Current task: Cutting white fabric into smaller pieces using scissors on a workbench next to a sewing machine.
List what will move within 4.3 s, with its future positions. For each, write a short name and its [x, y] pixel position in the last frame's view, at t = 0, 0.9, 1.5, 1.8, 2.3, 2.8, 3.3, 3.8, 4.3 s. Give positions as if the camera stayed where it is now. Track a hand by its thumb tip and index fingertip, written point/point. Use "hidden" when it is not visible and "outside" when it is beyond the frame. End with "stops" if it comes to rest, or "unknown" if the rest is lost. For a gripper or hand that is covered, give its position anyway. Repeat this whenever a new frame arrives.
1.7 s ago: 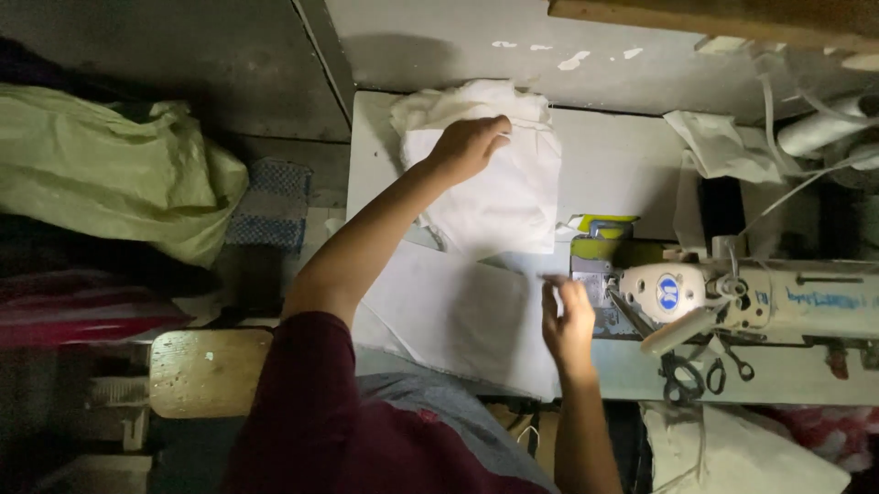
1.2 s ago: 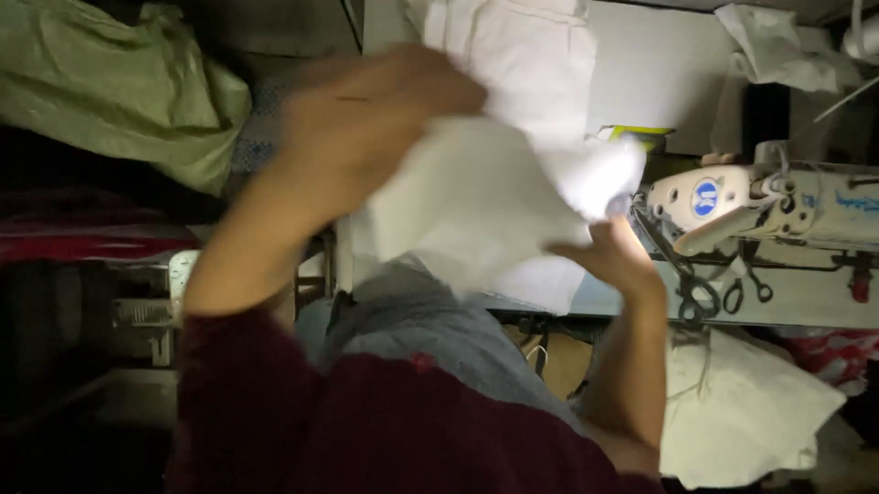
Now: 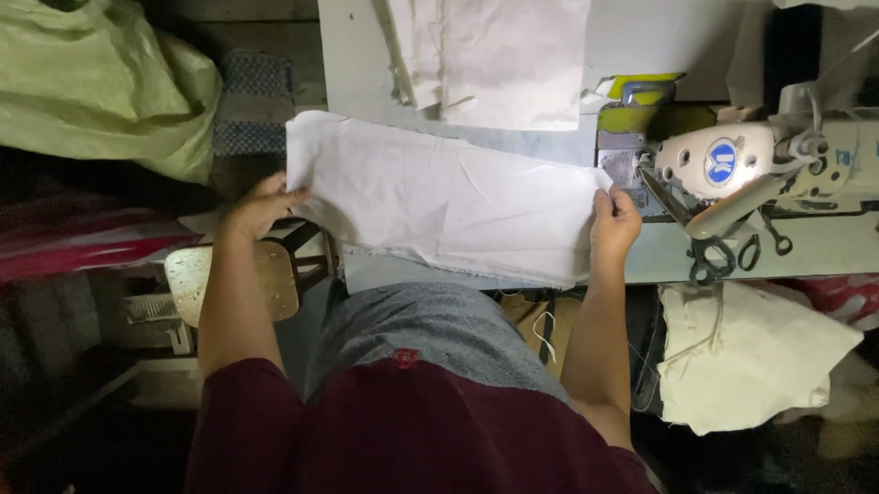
white fabric piece: [511, 58] [511, 58] [511, 58] [517, 10] [548, 122] [490, 145] [438, 227] [445, 202] [453, 210]
left hand: [313, 186]/[302, 175] [422, 90]/[430, 84] outside outside [527, 178]/[537, 181] [417, 137]/[424, 115] [331, 235]/[331, 204] [306, 168]/[287, 150] [328, 217]/[326, 182]
right hand: [602, 191]/[606, 191] [524, 208]/[535, 190] [524, 206]/[534, 185] [524, 204]/[535, 185] [626, 149]/[585, 128] [484, 303]/[470, 279] [592, 251]/[596, 240] [584, 228]/[599, 222] [586, 217]/[592, 178]

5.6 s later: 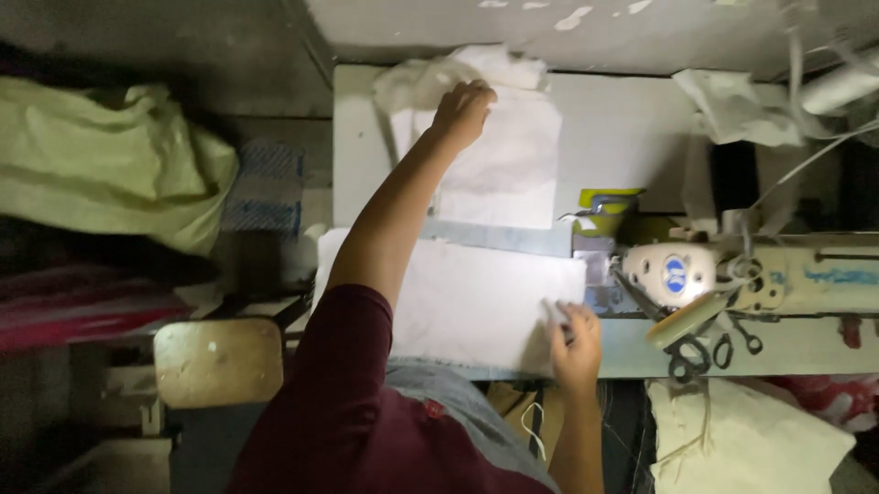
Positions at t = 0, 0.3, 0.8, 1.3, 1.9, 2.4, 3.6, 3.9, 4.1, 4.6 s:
white fabric piece: [497, 158] [504, 164] [519, 266] [439, 330] [441, 306] [451, 303] stops
left hand: [481, 108]/[489, 102] [512, 140]/[512, 127] [546, 417]/[560, 445] [301, 315]/[315, 295] [316, 289]/[322, 265] [419, 298]/[422, 288] [350, 346]/[357, 337] [337, 348]/[343, 348] [341, 351]/[343, 349] [370, 265]/[374, 263]
right hand: [550, 319]/[557, 302] [552, 314]/[561, 299] [542, 306]/[548, 282] [581, 340]/[594, 341] [570, 291]/[578, 295] [441, 322]/[439, 304] [543, 311]/[563, 289] stops

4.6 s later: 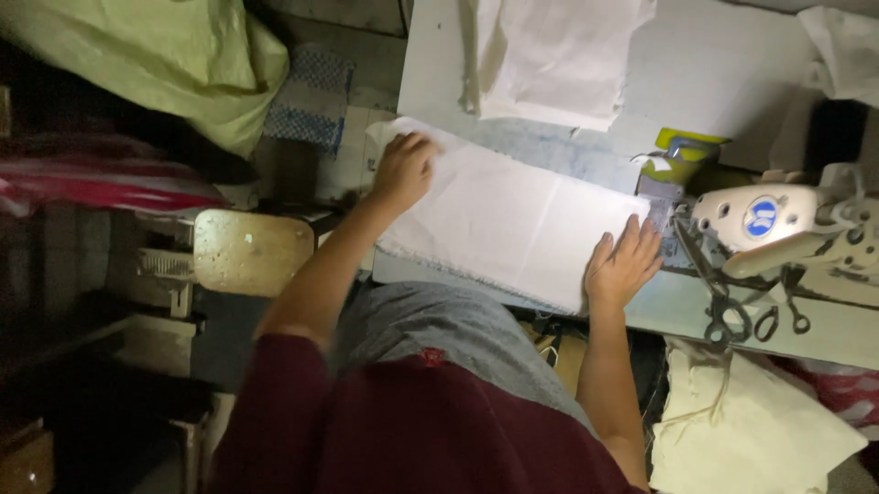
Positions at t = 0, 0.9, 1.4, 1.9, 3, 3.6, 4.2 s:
white fabric piece: [556, 58] [580, 45] [529, 309] [518, 195] [507, 221] [508, 218] [514, 215]
left hand: [432, 162]/[436, 161] [596, 120]/[610, 114] [472, 284]/[515, 260] [358, 166]/[377, 167] [396, 194]/[401, 183] [399, 166]/[406, 145] [473, 102]/[478, 97]
right hand: [608, 237]/[634, 219] [626, 218]/[660, 191] [574, 345]/[580, 333] [671, 286]/[662, 285] [619, 252]/[622, 245] [618, 239]/[621, 234] [609, 230]/[618, 209]

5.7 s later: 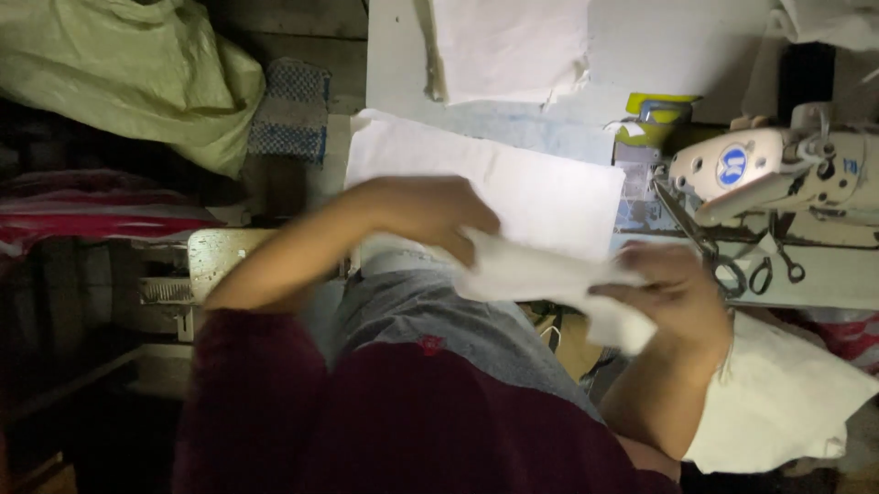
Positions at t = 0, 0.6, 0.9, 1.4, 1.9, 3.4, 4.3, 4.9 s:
white fabric piece: [536, 274] [478, 173] [476, 187] [477, 198] [478, 205] [478, 198] stops
white fabric piece: [508, 48] [508, 48] [508, 48] [508, 48] [508, 48] [525, 2] [489, 280] [500, 274]
left hand: [476, 268]/[496, 237] [347, 197]/[360, 188] [341, 201]/[342, 198] [365, 191]/[357, 189] [358, 197]/[340, 204] [508, 73]/[515, 72] [303, 264]/[313, 244] [390, 283]/[409, 281]
right hand: [587, 293]/[607, 293] [603, 248]/[587, 245] [576, 270]/[564, 258] [593, 244]/[601, 242] [596, 254]/[596, 219] [575, 196]/[581, 172] [620, 320]/[620, 314] [624, 259]/[619, 252]

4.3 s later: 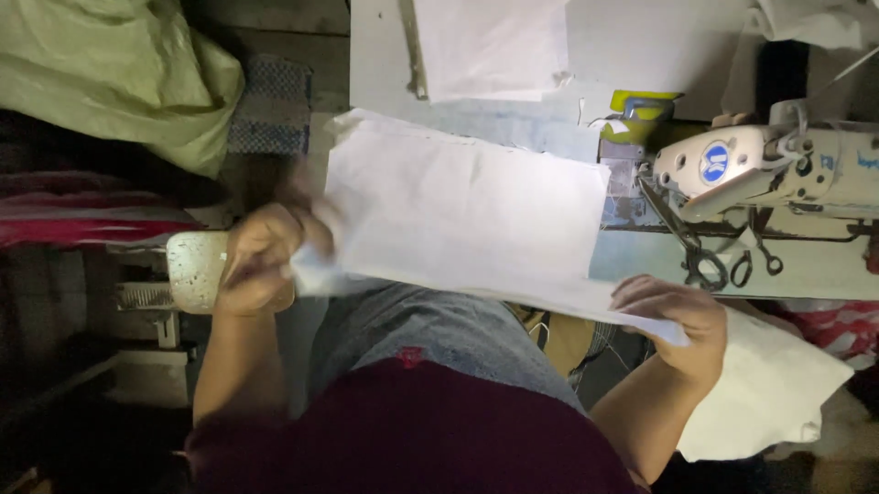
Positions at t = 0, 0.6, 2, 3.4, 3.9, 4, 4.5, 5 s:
white fabric piece: [488, 291] [496, 283] [471, 200] [473, 194] [473, 194] [473, 194] [473, 194] hidden
white fabric piece: [492, 45] [492, 45] [492, 45] [510, 6] outside outside [480, 276] [465, 201]
left hand: [292, 274]/[302, 254] [381, 289]/[401, 285] [404, 178]/[403, 145] [543, 90]/[535, 75] outside outside [301, 208]/[309, 197] [353, 133]/[352, 123]
right hand: [614, 322]/[614, 316] [616, 259]/[610, 253] [550, 208]/[562, 186] [563, 121]/[578, 75] [599, 91]/[595, 72] [616, 119]/[613, 107] [670, 293]/[672, 282] [602, 187]/[602, 190]

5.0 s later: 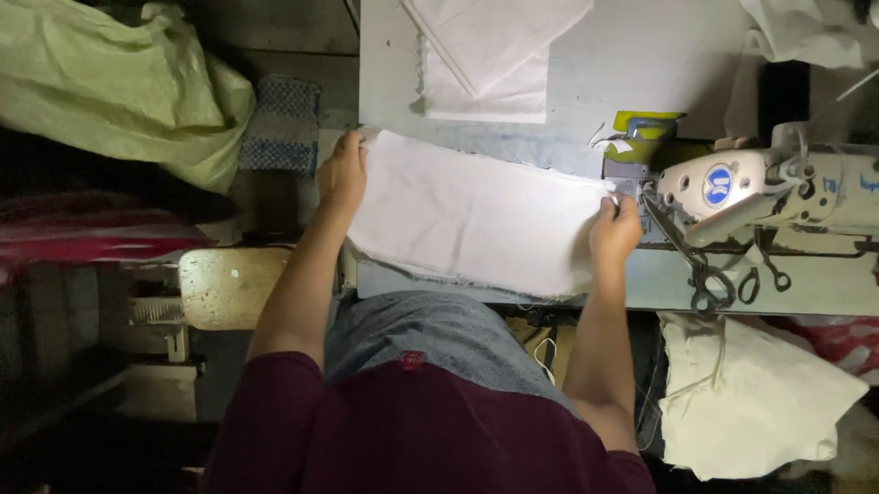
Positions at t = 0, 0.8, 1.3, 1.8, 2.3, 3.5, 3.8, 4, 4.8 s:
white fabric piece: [474, 217] [492, 202] [492, 202] [492, 202] [492, 202] [492, 202] hidden hidden hidden
white fabric piece: [494, 34] [494, 34] [506, 1] [537, 123] [531, 163] [464, 269] [473, 230] [474, 220] [479, 220]
left hand: [362, 148]/[361, 139] [470, 75]/[474, 77] [473, 51]/[477, 55] [542, 158]/[546, 160] [564, 93]/[578, 92] [311, 197]/[313, 190] [346, 177]/[340, 166] [358, 155]/[354, 148] [456, 92]/[467, 80]
right hand: [609, 200]/[608, 202] [642, 225]/[629, 229] [622, 229]/[613, 230] [595, 175]/[593, 170] [599, 127]/[618, 112] [639, 308]/[639, 302] [614, 231]/[618, 228] [610, 207]/[607, 207] [633, 213]/[628, 217]

